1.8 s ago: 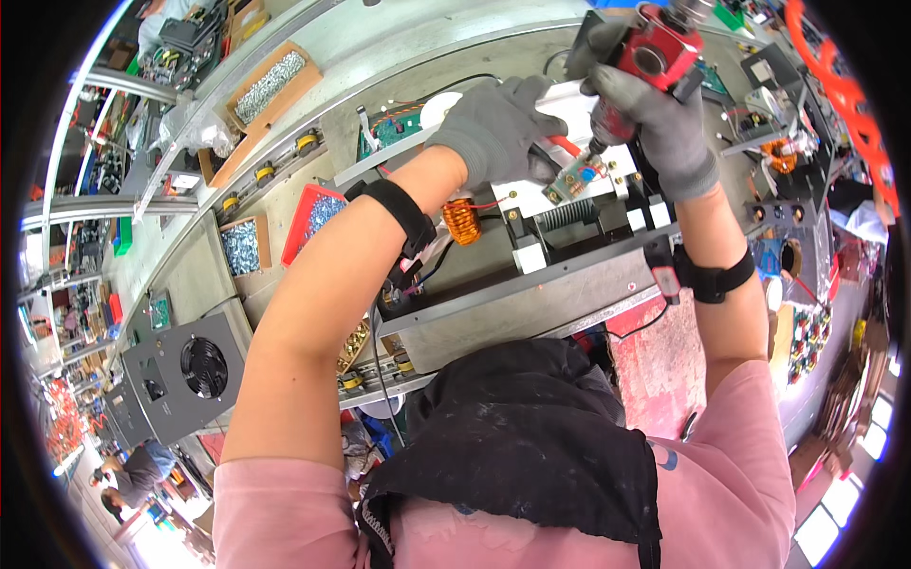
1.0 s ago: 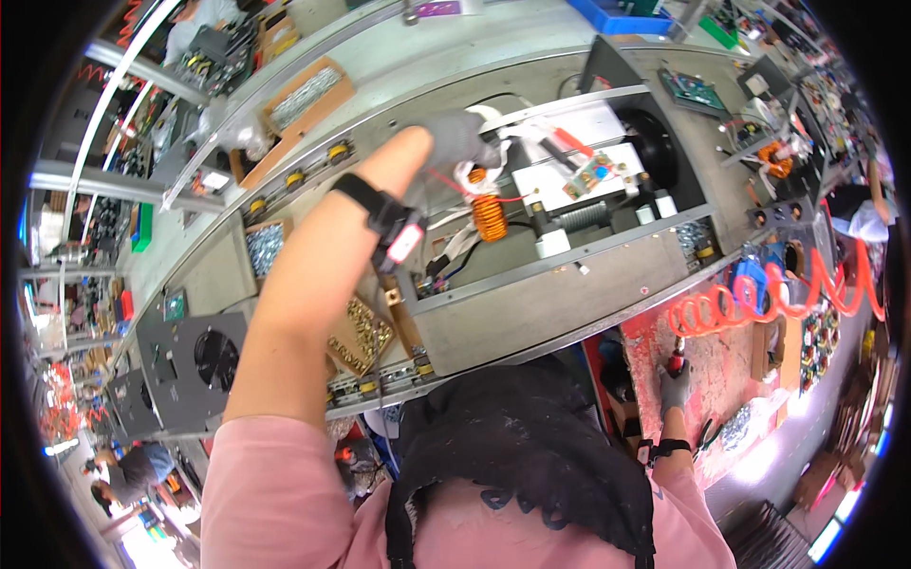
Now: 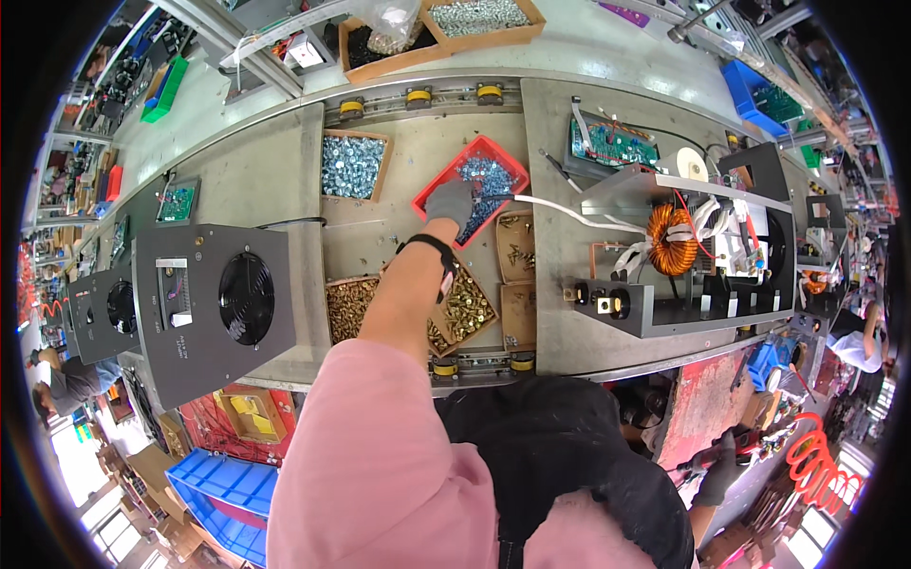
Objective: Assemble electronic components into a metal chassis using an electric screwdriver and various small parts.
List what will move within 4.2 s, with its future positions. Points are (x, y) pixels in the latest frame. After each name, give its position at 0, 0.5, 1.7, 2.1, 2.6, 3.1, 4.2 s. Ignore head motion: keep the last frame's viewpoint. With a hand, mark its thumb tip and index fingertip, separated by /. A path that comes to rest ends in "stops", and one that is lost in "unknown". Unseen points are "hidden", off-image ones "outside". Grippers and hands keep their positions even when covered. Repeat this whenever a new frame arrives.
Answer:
red pneumatic screwdriver: (719, 452) (761, 441) outside (250, 535) (210, 465) (272, 486) (865, 292)
small yellow insulating plate: hidden hidden hidden hidden hidden (266, 422) (759, 232)
handful of small bluish screws: (467, 192) (457, 230) (420, 427) (316, 419) hidden hidden hidden
left hand: (472, 189)/(473, 184) (449, 219)/(461, 207) (384, 419)/(407, 401) (288, 405)/(323, 410) (270, 397)/(287, 387) (260, 419)/(254, 423) (760, 219)/(749, 209)
right hand: (728, 436)/(738, 428) (755, 467)/(802, 406) outside (267, 547)/(207, 513) (203, 489)/(157, 445) (262, 531)/(213, 470) (873, 296)/(880, 271)

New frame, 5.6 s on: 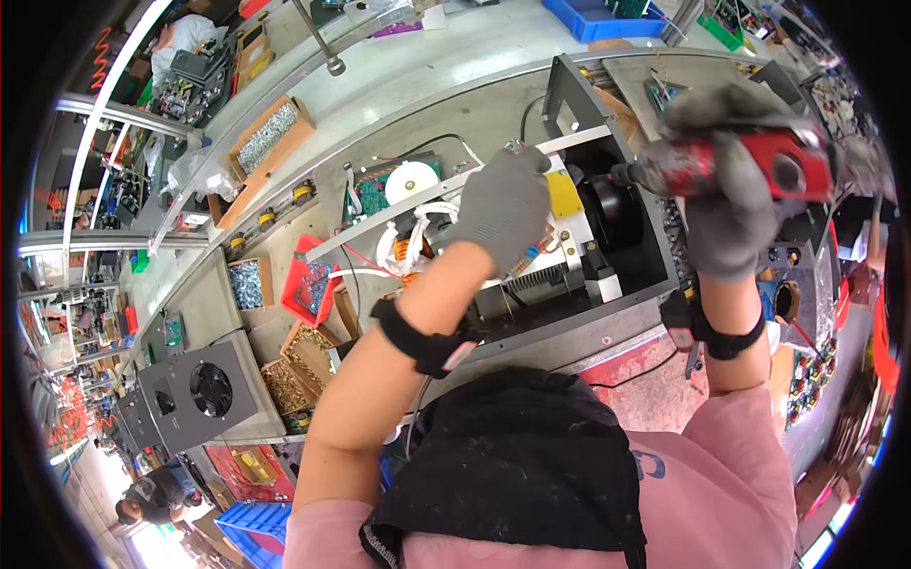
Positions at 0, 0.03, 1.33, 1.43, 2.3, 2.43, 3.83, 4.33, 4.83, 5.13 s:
red pneumatic screwdriver: (740, 165) (742, 181) (703, 209) (697, 207) (630, 223) (636, 211) (671, 211) (631, 173) (580, 101) (581, 95)
handful of small bluish screws: hidden hidden (547, 222) (544, 224) hidden hidden (525, 236) (518, 236) (506, 236) (507, 237)
left hand: (557, 197)/(538, 182) (556, 191)/(541, 184) (547, 161)/(564, 191) (536, 159)/(564, 187) (570, 316)/(563, 312) (571, 314)/(563, 311) (524, 187)/(533, 207) (513, 173)/(553, 219) (493, 179)/(536, 217) (500, 181)/(535, 217)
right hand: (716, 145)/(716, 83) (749, 169)/(750, 98) (721, 217)/(737, 129) (711, 204)/(728, 122) (591, 205)/(601, 172) (598, 195)/(609, 161) (741, 233)/(726, 138) (681, 177)/(643, 78) (553, 94)/(551, 63) (556, 87)/(557, 76)

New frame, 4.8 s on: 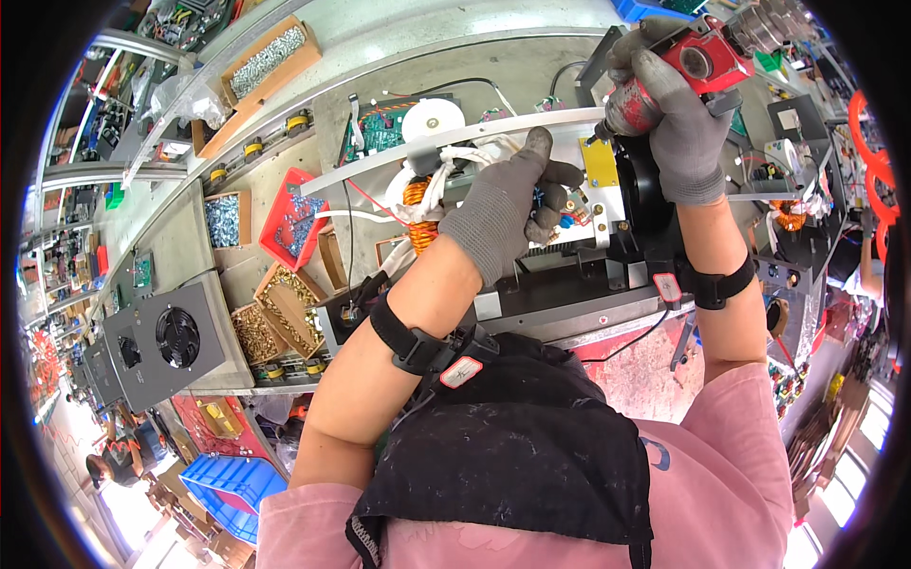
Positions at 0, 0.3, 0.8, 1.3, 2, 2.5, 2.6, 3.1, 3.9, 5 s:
red pneumatic screwdriver: (672, 78) (671, 73) (667, 77) (737, 132) (772, 223) (771, 211) (770, 211) (768, 208) (721, 157) (709, 147)
handful of small bluish screws: (539, 196) (540, 197) (546, 197) (554, 200) (566, 204) (568, 206) (566, 205) hidden hidden hidden
left hand: (537, 132)/(574, 182) (544, 137)/(574, 182) (552, 161)/(564, 160) (546, 147)/(555, 156) (575, 137)/(590, 178) (581, 139)/(595, 179) (580, 140)/(594, 179) (582, 135)/(589, 181) (547, 131)/(583, 206) (568, 144)/(581, 216)
right hand: (649, 62)/(647, 31) (651, 56)/(647, 46) (630, 66)/(626, 43) (765, 110)/(752, 51) (818, 253)/(823, 159) (810, 243)/(817, 150) (811, 246)/(818, 154) (805, 238)/(816, 148) (695, 142)/(704, 98) (679, 131)/(681, 103)

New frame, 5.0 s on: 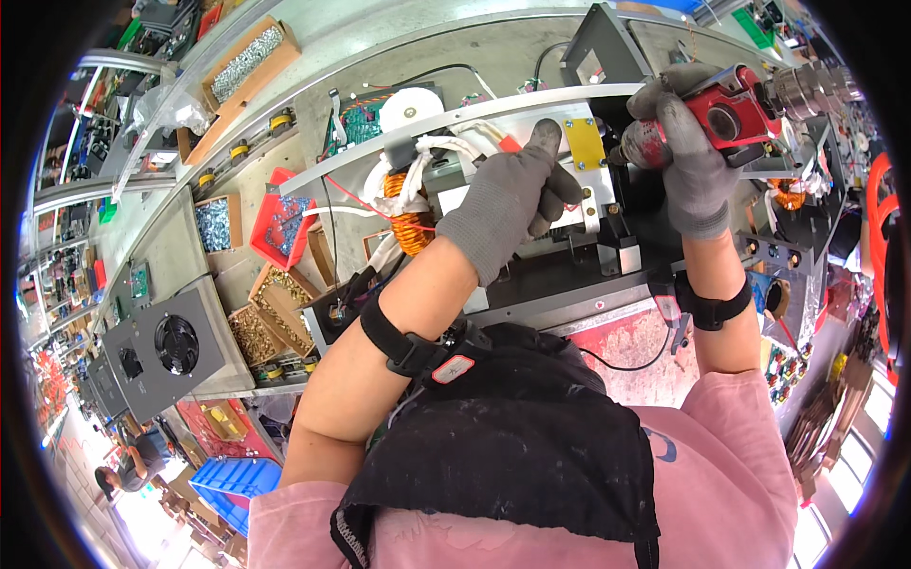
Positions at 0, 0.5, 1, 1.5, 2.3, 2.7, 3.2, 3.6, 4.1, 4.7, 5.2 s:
red pneumatic screwdriver: (700, 124) (699, 120) (694, 94) (669, 63) (653, 48) (646, 63) (638, 64) (674, 65) (702, 365) (649, 394) (647, 390)
grey metal chassis with copper coil and wiring: (491, 213) (491, 213) (491, 213) (491, 213) (491, 213) (491, 213) (491, 213) (491, 213) (512, 193) (640, 163) (741, 164)
grey conveyor pallet: hidden hidden hidden hidden hidden hidden hidden (481, 336) (505, 308) (596, 282) (704, 249)
green circuit board with ribbon cable: (360, 124) (360, 124) (360, 124) (360, 124) (360, 124) (360, 124) (360, 124) (360, 124) (374, 113) (514, 75) (642, 74)
left hand: (549, 126)/(568, 201) (549, 133)/(561, 205) (527, 127)/(545, 196) (522, 122)/(540, 195) (523, 119)/(538, 192) (489, 133)/(516, 202) (360, 205)/(393, 236) (288, 289)/(303, 294) (377, 309)/(370, 300) (493, 280)/(478, 279) (396, 212)/(398, 201)
right hand: (667, 108)/(668, 77) (666, 98)/(668, 72) (683, 74)/(668, 28) (654, 58)/(652, 19) (630, 41)/(635, 28) (629, 56)/(619, 15) (626, 57)/(613, 13) (675, 31)/outside (692, 340)/(711, 332) (642, 375)/(656, 390) (647, 373)/(654, 381)

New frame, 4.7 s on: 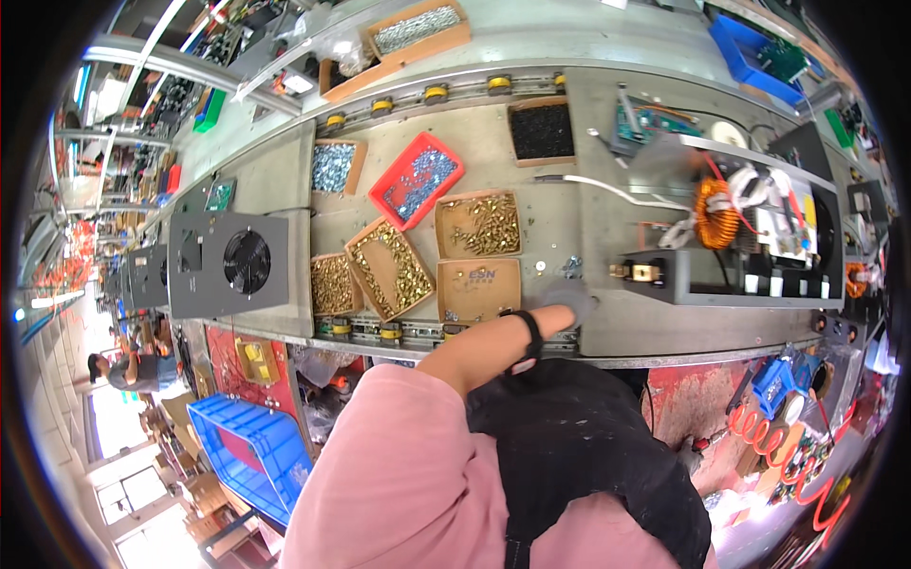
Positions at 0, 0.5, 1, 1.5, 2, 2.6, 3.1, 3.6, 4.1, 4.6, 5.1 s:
grey metal chassis with copper coil and wiring: (740, 228) (829, 254) stops
grey metal chassis with fan panel and heat sink: (228, 263) (228, 263) (228, 263) (225, 268) (273, 252) (451, 233) (555, 235) (568, 236) (578, 240) (563, 254) (559, 245)
red-handled brush: hidden hidden hidden hidden hidden (827, 418) (827, 418) (826, 425) (823, 425) outside (500, 263)
grey conveyor pallet: (683, 327) (778, 319) stops
grey conveyor pallet: (270, 185) (270, 185) (270, 185) (272, 188) (336, 162) (495, 132) (568, 116) (578, 114) (596, 113) (553, 138) (552, 118)
green circuit board with ribbon cable: (655, 124) (760, 153) stops
green circuit board on grey panel: (221, 196) (221, 196) hidden hidden hidden hidden (417, 143) (432, 140) (440, 133) (418, 134) (414, 129)
left hand: (596, 302)/(579, 299) (534, 209)/(537, 200) (306, 291)/(300, 291) (318, 302)/(311, 305) (376, 313)/(365, 303) (521, 321)/(516, 302) (597, 337)/(600, 318) (612, 340)/(616, 319) (577, 348)/(579, 335) (505, 353)/(511, 338) (391, 346)/(398, 334)
right hand: (690, 434)/(696, 453) (694, 434)/(696, 445) (695, 439)/(704, 449) (736, 397)/(738, 397) (698, 449)/(697, 448) (735, 433)/(733, 431) (804, 393)/(819, 389) (836, 412)/(836, 409) (829, 430)/(830, 416) outside (457, 244)/(459, 235)

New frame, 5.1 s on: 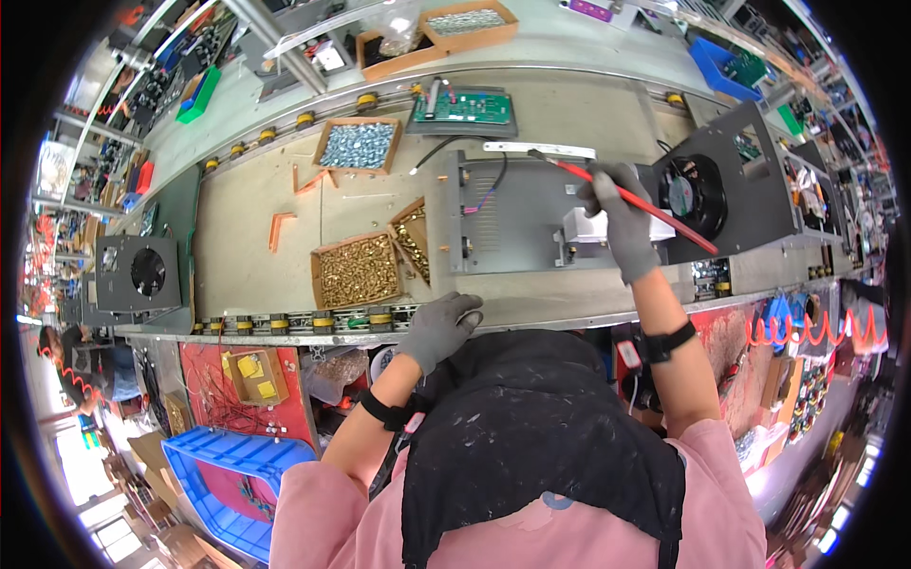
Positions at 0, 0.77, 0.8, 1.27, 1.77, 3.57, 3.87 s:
grey metal chassis with fan panel and heat sink: (612, 211) (612, 211) (612, 211) (612, 211) (612, 211) (610, 262) (548, 239)
red-handled brush: (626, 198) (729, 246) (752, 271) (818, 445) hidden hidden hidden
grey conveyor pallet: (569, 121) (569, 121) (569, 121) (569, 121) (569, 121) (569, 138) (548, 126)
green circuit board on grey panel: (464, 108) (464, 108) (464, 108) (464, 108) (464, 108) (448, 139) (410, 131)
left hand: (476, 316)/(478, 303) (492, 310)/(493, 299) (501, 309)/(503, 299) (562, 289)/(561, 278) (589, 304)/(585, 291) (302, 206)/(304, 203) (380, 301)/(382, 303)
right hand: (600, 177)/(593, 174) (744, 240)/(721, 225) (772, 268)/(749, 250) (825, 428)/(836, 417) (829, 339)/(833, 334) (670, 277)/(690, 271) (652, 273)/(662, 270)

